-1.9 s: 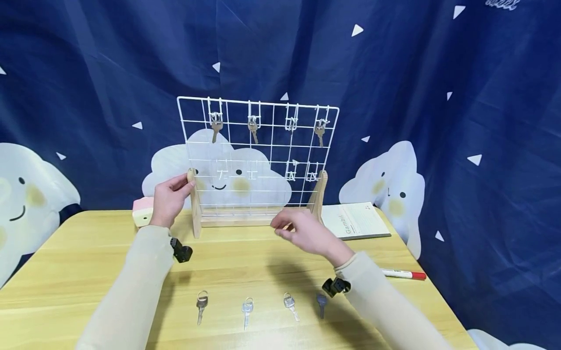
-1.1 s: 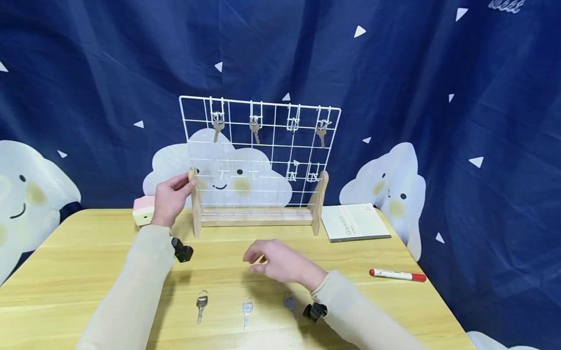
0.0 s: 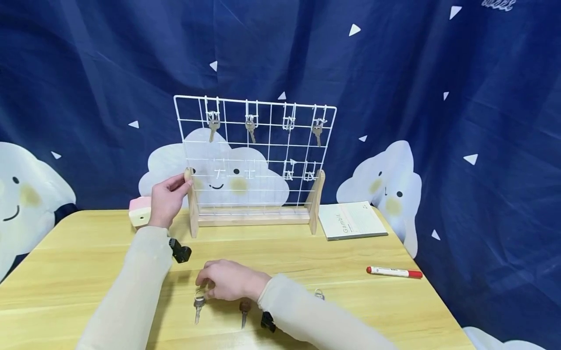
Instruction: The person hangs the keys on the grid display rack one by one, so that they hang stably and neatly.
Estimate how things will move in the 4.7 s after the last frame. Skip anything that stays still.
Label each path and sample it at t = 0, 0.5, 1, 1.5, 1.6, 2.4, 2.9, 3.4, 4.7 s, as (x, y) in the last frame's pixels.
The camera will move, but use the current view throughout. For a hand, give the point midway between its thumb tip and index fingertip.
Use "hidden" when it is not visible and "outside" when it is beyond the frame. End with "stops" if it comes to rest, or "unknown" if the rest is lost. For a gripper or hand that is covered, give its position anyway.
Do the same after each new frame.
metal key with ring: (199, 305) (199, 305) (203, 312) (213, 295) (217, 288) (226, 240) (224, 221) (219, 203) (218, 187)
right hand: (198, 294) (197, 300) (203, 300) (213, 286) (216, 280) (224, 234) (223, 212) (219, 193) (217, 176)

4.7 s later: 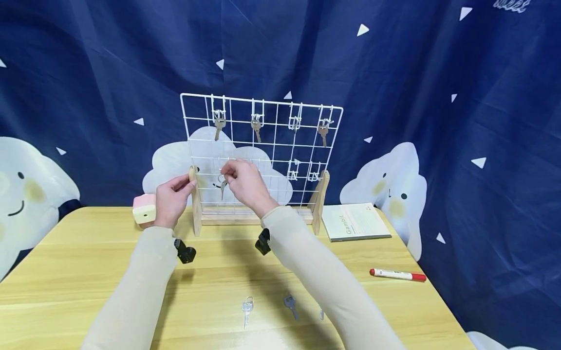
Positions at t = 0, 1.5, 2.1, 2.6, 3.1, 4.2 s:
right hand: (221, 175) (238, 224) (250, 265) (248, 290) (248, 303) (249, 290)

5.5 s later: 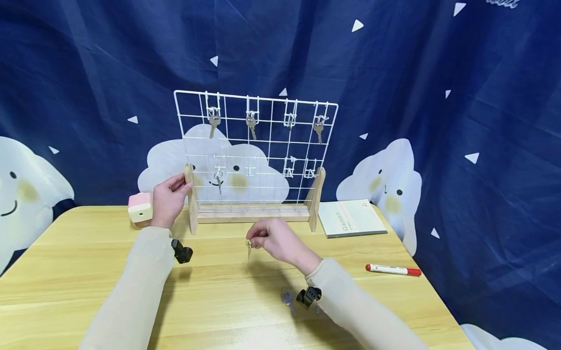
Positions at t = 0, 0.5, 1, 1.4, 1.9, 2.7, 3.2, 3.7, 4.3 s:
metal key with ring: (249, 249) (250, 223) (251, 198) (251, 188) (251, 183) stops
right hand: (248, 242) (248, 214) (250, 189) (251, 180) (251, 175) (252, 176) (257, 190) (268, 231) (284, 277)

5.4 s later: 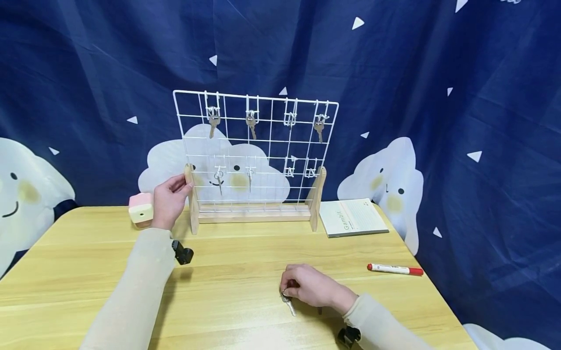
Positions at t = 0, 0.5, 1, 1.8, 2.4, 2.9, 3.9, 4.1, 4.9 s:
metal key with ring: (288, 301) (285, 296) (285, 284) (287, 261) (291, 236) (291, 222) (292, 189) (291, 185) (290, 182)
right hand: (281, 296) (281, 287) (284, 276) (287, 256) (291, 231) (291, 216) (294, 181) stops

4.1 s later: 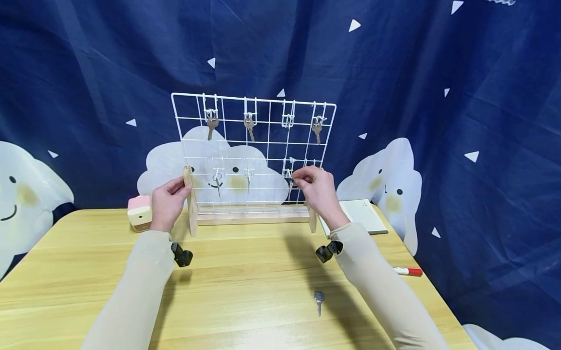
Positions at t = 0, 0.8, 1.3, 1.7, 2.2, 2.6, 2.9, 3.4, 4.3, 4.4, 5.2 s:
metal key with ring: (319, 300) (319, 300) (319, 300) (319, 300) (319, 300) (319, 300) (320, 299) (320, 300) (319, 287) (320, 279) (323, 245)
right hand: (292, 178) (291, 178) (293, 187) (302, 214) (313, 256) (315, 283) (316, 289) (320, 293) (321, 278) (322, 273) (323, 242)

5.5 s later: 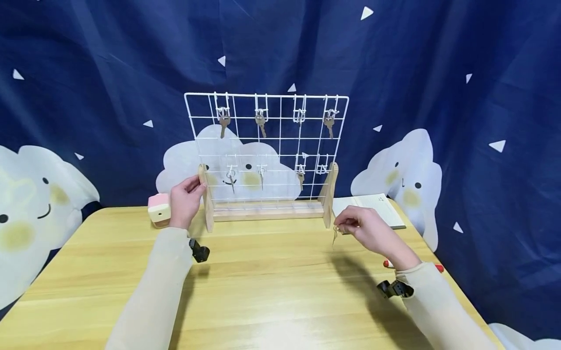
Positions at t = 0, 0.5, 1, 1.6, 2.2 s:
metal key with ring: (335, 233) (333, 213) (330, 196) (329, 183) (327, 180)
right hand: (337, 227) (333, 206) (333, 189) (333, 177) (330, 172)

